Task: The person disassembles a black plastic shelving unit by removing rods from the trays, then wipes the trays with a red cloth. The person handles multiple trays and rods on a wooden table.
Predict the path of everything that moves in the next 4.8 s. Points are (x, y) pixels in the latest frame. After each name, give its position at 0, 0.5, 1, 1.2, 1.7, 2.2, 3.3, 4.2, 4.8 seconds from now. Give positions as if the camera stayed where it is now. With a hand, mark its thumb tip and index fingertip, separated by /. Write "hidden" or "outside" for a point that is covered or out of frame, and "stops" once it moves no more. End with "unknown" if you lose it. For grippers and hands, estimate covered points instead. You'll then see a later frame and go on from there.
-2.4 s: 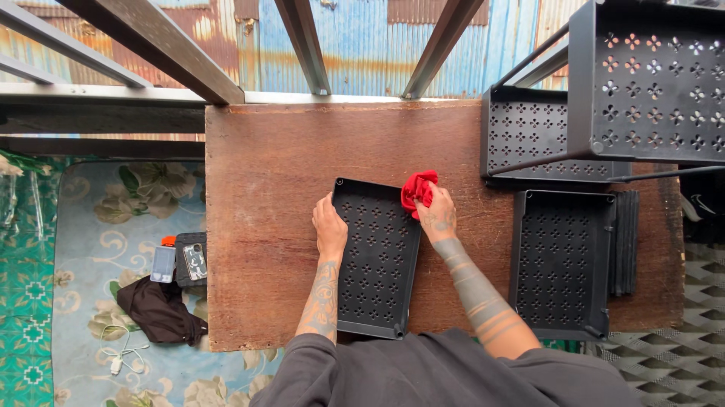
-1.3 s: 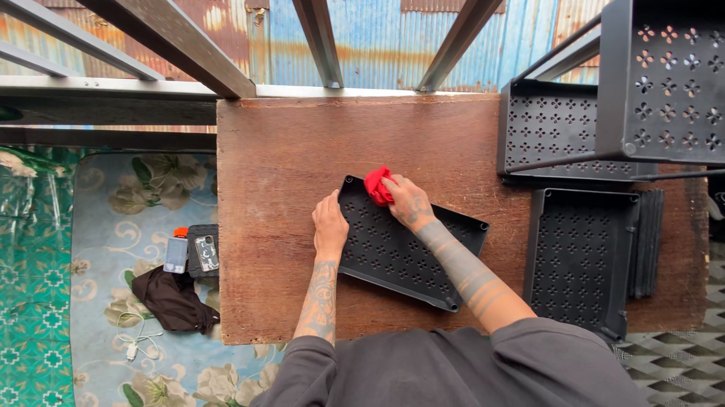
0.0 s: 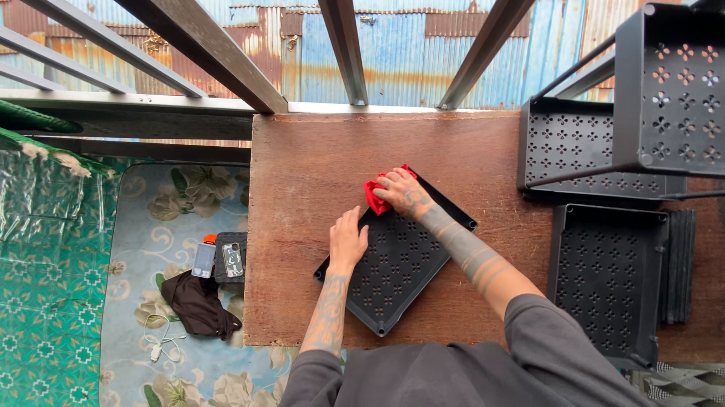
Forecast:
black perforated plastic tray: (394, 256) (387, 254) (389, 250) (398, 246) (415, 261) (413, 256) stops
red cloth: (382, 192) (401, 171) (454, 207) (443, 183) (380, 176) (386, 168) (478, 260) (402, 191) (375, 243)
left hand: (365, 226)/(358, 207) (356, 223)/(359, 203) (357, 220)/(359, 202) (357, 226)/(355, 211) (362, 237)/(342, 221) (355, 207)/(357, 191) (351, 207)/(354, 188) (351, 211)/(351, 196) (339, 258)/(320, 222)
right hand: (386, 196)/(376, 191) (410, 185)/(406, 165) (459, 221)/(464, 201) (450, 196)/(449, 177) (392, 180)/(378, 171) (398, 182)/(395, 159) (483, 279)/(492, 258) (413, 203)/(415, 183) (381, 250)/(373, 231)

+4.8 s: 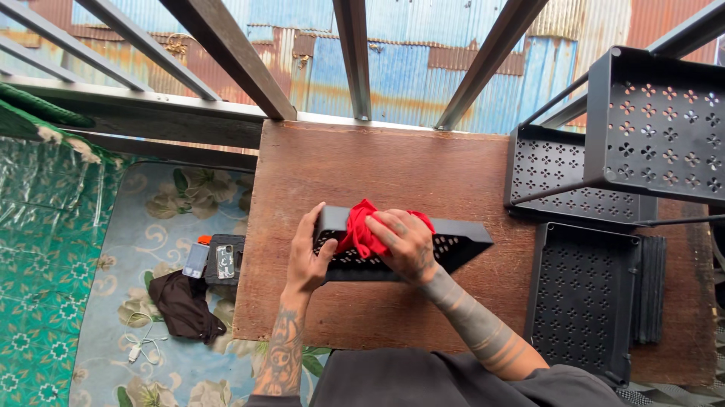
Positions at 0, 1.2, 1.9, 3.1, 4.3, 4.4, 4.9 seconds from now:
black perforated plastic tray: (399, 245) (402, 239) (404, 240) (410, 240) (420, 247) (426, 247) (404, 270)
red cloth: (368, 230) (336, 272) (332, 275) (426, 214) (477, 194) (482, 193) (458, 212)
left hand: (334, 238)/(321, 206) (338, 285)/(334, 268) (338, 284)/(327, 264) (352, 290)/(332, 262) (361, 293)/(344, 267) (364, 295)/(355, 269) (404, 270)/(401, 248)
right hand: (373, 238)/(368, 216) (336, 295)/(327, 275) (327, 291)/(323, 273) (425, 223)/(424, 210) (486, 187)/(492, 181) (494, 184)/(495, 179) (470, 203)/(469, 196)

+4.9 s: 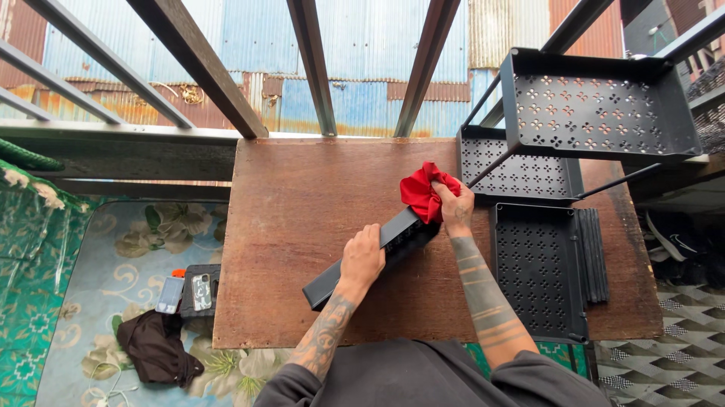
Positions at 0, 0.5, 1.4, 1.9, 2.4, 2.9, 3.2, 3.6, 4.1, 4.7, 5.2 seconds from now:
black perforated plastic tray: (383, 249) (413, 208) (394, 228) (394, 219) (394, 223) (395, 231) (395, 232) (385, 233) (394, 225) (386, 227) (385, 223)
red cloth: (426, 191) (364, 203) (424, 183) (333, 247) (368, 228) (435, 179) (437, 192) (411, 194) (330, 260) (370, 221) (353, 230)
left hand: (383, 249)/(378, 229) (362, 233)/(358, 223) (370, 249)/(343, 233) (360, 260)/(341, 238) (364, 253)/(345, 239) (364, 253)/(342, 243) (357, 250)/(339, 239) (360, 260)/(344, 244) (348, 272)/(338, 254) (330, 264)/(320, 252) (329, 264)/(316, 251)
right hand: (435, 181)/(434, 176) (360, 214)/(366, 195) (431, 181)/(428, 168) (341, 256)/(338, 244) (361, 244)/(359, 229) (449, 177)/(441, 164) (458, 189)/(445, 175) (428, 192)/(418, 176) (338, 266)/(333, 244) (376, 226)/(373, 210) (348, 247)/(346, 226)

